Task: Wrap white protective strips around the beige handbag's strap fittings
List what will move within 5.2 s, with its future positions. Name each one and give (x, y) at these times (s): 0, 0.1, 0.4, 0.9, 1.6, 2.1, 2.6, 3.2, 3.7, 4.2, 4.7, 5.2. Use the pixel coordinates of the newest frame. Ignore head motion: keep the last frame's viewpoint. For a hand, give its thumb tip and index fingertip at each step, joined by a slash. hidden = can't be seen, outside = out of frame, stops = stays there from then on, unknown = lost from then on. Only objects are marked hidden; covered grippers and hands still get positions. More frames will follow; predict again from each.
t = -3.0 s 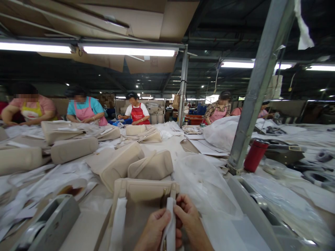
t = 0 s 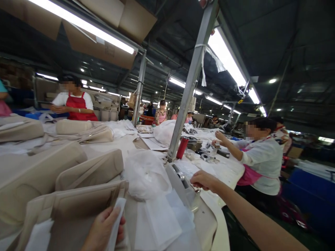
white protective strip: (116, 223) (118, 223) (117, 231) (115, 228) (114, 228) (114, 231) (115, 227) (115, 227) (115, 228) (119, 226) (119, 228) (118, 229)
piece of clear tape: (193, 186) (198, 191) (174, 194) (122, 200) (122, 204) (120, 204) (120, 205) hidden hidden hidden hidden hidden
left hand: (125, 204)/(121, 216) (124, 206)/(121, 215) (124, 202)/(120, 219) (122, 200)/(123, 215) (119, 197)/(121, 214) (116, 199)/(124, 214) (117, 200)/(123, 220) (120, 200)/(121, 221) (111, 198)/(116, 220) (115, 203)/(113, 211) (110, 209)/(110, 214) (111, 211)/(111, 220)
right hand: (194, 184)/(196, 187) (200, 191)/(202, 195) unknown

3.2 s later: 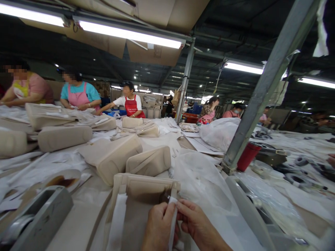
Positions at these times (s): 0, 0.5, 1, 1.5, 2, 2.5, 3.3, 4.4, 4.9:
white protective strip: (173, 223) (173, 224) (177, 225) (177, 227) (175, 226) (176, 222) (173, 229) (180, 237) (175, 236)
left hand: (176, 198)/(176, 219) (168, 192)/(171, 215) (170, 198)/(168, 205) (165, 201)/(165, 206) (167, 204)/(167, 213) (172, 218)/(177, 221) (183, 201)/(179, 210) (185, 234)/(178, 233) (181, 234)/(182, 233)
right hand: (177, 203)/(174, 212) (175, 211)/(169, 209) (178, 211)/(170, 212) (177, 213)/(171, 212) (175, 208)/(177, 204) (175, 211)/(182, 214) (176, 215)/(181, 221) (181, 240)/(182, 242) (176, 244)/(173, 232)

